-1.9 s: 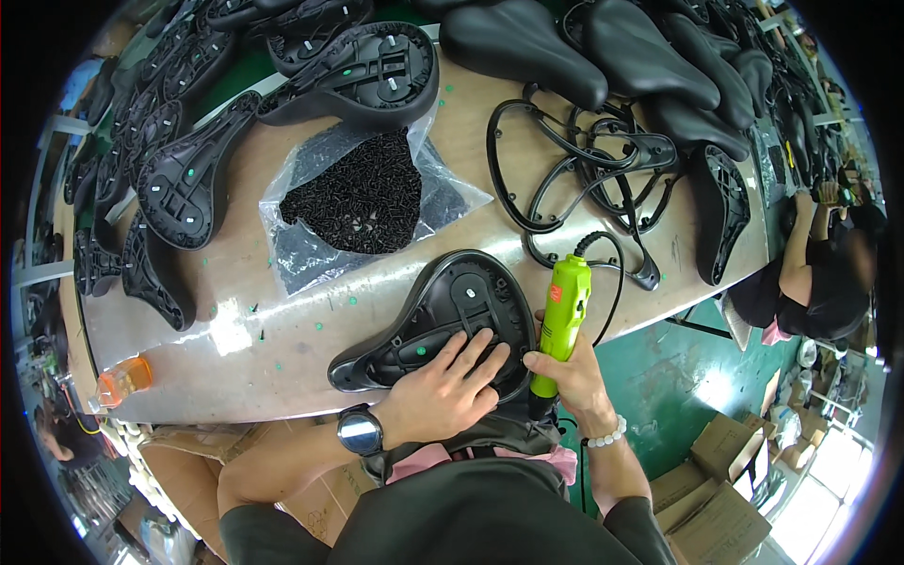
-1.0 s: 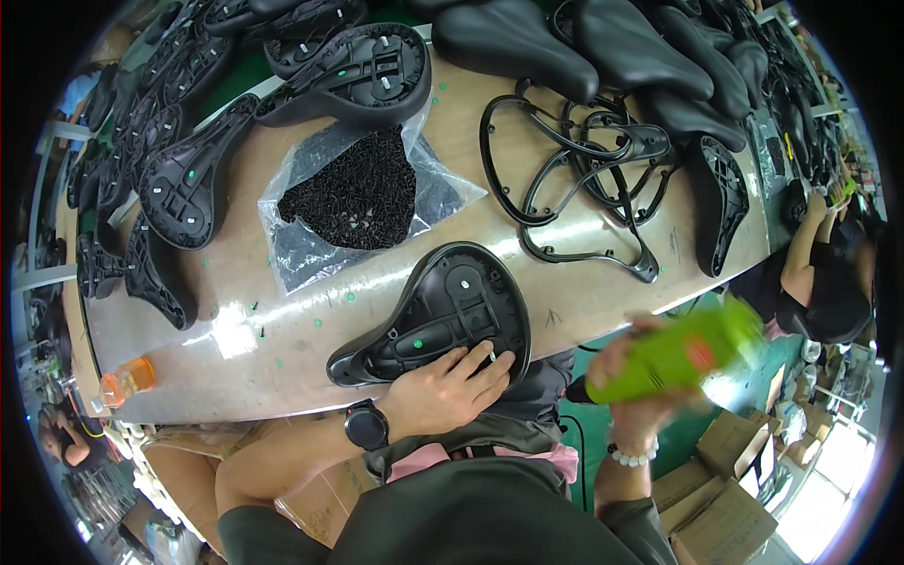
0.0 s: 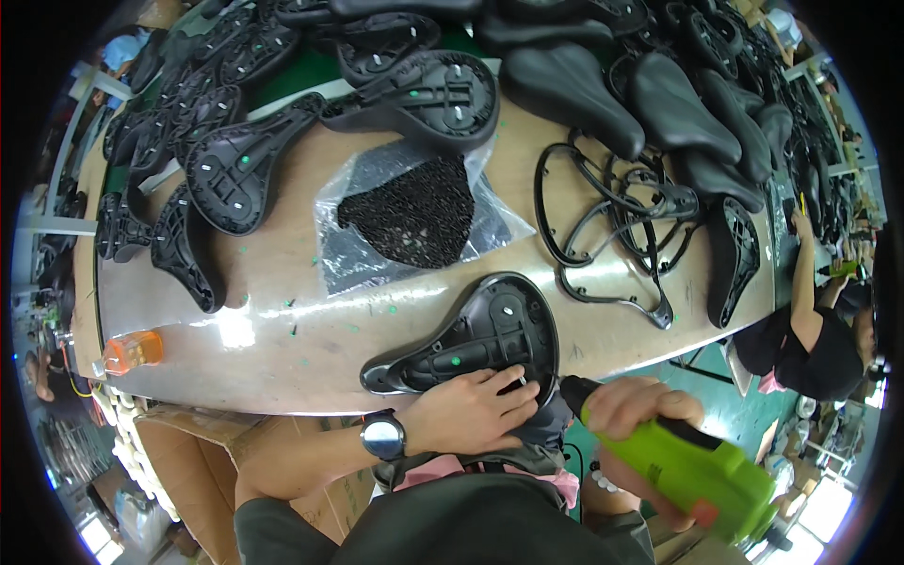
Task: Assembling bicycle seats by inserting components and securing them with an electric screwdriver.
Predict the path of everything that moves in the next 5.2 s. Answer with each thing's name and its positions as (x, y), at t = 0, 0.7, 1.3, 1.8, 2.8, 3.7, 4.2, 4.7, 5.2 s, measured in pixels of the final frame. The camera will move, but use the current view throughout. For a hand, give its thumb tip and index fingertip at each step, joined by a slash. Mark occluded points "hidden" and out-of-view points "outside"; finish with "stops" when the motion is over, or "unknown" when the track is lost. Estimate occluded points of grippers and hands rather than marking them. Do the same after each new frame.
green electric screwdriver: (675, 460) (689, 442) (677, 458) (677, 362) (648, 404) (632, 324) (629, 310) (662, 416) (644, 481)
left hand: (510, 420)/(521, 400) (441, 270)/(436, 261) (525, 368)/(526, 353) (394, 222)/(388, 206) (500, 354)/(506, 335) (436, 267)/(431, 255) (498, 331)/(484, 316) (492, 328)/(487, 289) (393, 223)/(388, 216)
right hand: (648, 495)/(659, 406) (705, 517)/(713, 367) (660, 555)/(668, 395) (679, 461)/(655, 291) (661, 494)/(612, 340) (653, 440)/(582, 248) (648, 408)/(569, 232) (676, 519)/(636, 342) (650, 555)/(626, 428)

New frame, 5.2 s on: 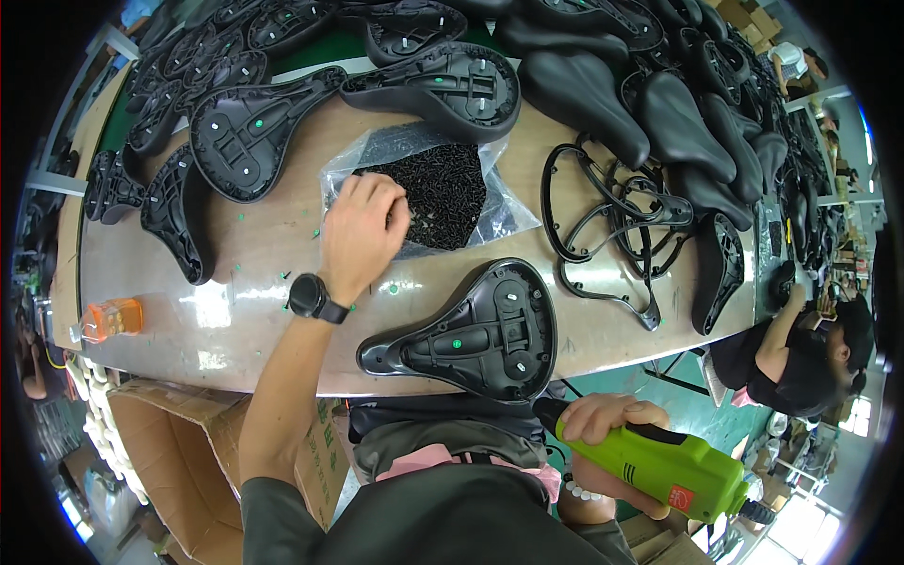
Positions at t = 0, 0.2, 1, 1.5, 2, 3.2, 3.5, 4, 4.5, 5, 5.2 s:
green electric screwdriver: (650, 460) (635, 465) (644, 457) (621, 405) (554, 397) (568, 442) (569, 482) (626, 483) (666, 472) (588, 479) (570, 479)
left hand: (405, 203)/(401, 196) (467, 310)/(471, 299) (504, 377)/(506, 363) (392, 204)/(380, 182) (387, 208)/(384, 199) (464, 369)/(458, 346) (471, 393)/(461, 357) (473, 392)/(468, 365) (464, 388)/(464, 369) (469, 386)/(465, 354) (470, 385)/(465, 353)
right hand: (656, 534)/(634, 409) (637, 536)/(616, 416) (648, 534)/(637, 409) (632, 521)/(596, 325) (521, 427)/(507, 323) (587, 533)/(537, 375) outside/(527, 424) outside/(625, 426) (689, 551)/(689, 412) outside/(563, 434) (549, 526)/(552, 420)

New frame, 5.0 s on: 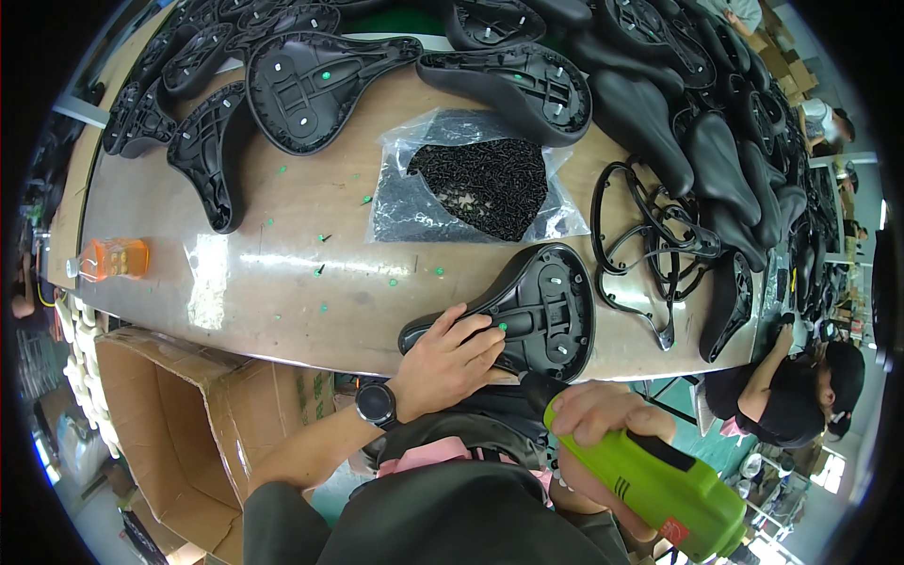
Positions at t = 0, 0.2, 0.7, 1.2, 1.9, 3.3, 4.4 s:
green electric screwdriver: (643, 466) (630, 464) (619, 460) (619, 455) (657, 438) (598, 459) (694, 407)
black bicycle saddle with trim: (514, 318) (511, 318) (511, 319) (510, 319) (508, 319) (511, 319) (202, 308)
left hand: (496, 378)/(499, 345) (497, 378)/(499, 345) (501, 379)/(499, 344) (503, 380)/(505, 345) (503, 396)/(504, 379) (495, 375)/(486, 331) (242, 382)/(229, 345)
right hand: (629, 553)/(632, 421) (601, 513)/(621, 408) (598, 548)/(601, 410) (588, 454)/(619, 409) (703, 507)/(694, 400) (531, 447)/(577, 405) (752, 429)/(700, 360)

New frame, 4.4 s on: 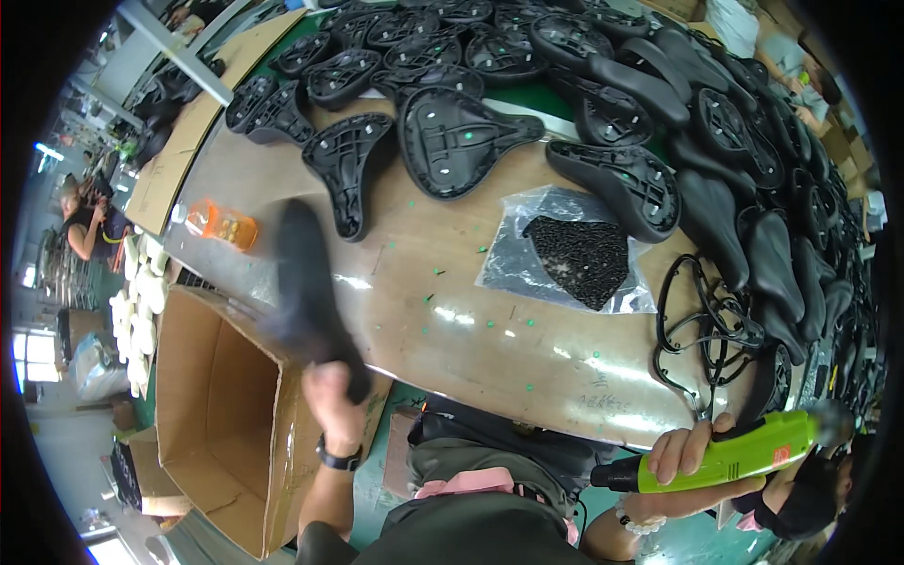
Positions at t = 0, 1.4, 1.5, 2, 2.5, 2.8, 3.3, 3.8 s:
green electric screwdriver: (713, 458) (711, 506) (709, 509) (727, 490) (734, 488) (733, 491) (701, 442) (652, 391)
black bicycle saddle: (621, 185) (621, 185) (621, 185) (615, 199) (577, 363) (571, 362) (571, 362) (560, 365)
black plastic saddle trim frame: (705, 311) (705, 311) (705, 311) (705, 311) (705, 311) (697, 304) (586, 353) (569, 361)
left hand: (332, 372)/(322, 339) (583, 385)/(595, 398) (587, 385)/(600, 395) (601, 255)/(625, 241) (603, 418)/(620, 393) (719, 338)/(743, 299) (543, 381)/(543, 317) (481, 382)/(483, 344)
right hand: (761, 484)/(723, 416) outside/(731, 473) outside/(731, 472) (728, 541)/(735, 452) (742, 520)/(739, 459) (743, 522)/(739, 466) (725, 462)/(688, 418) (625, 394)/(639, 380)

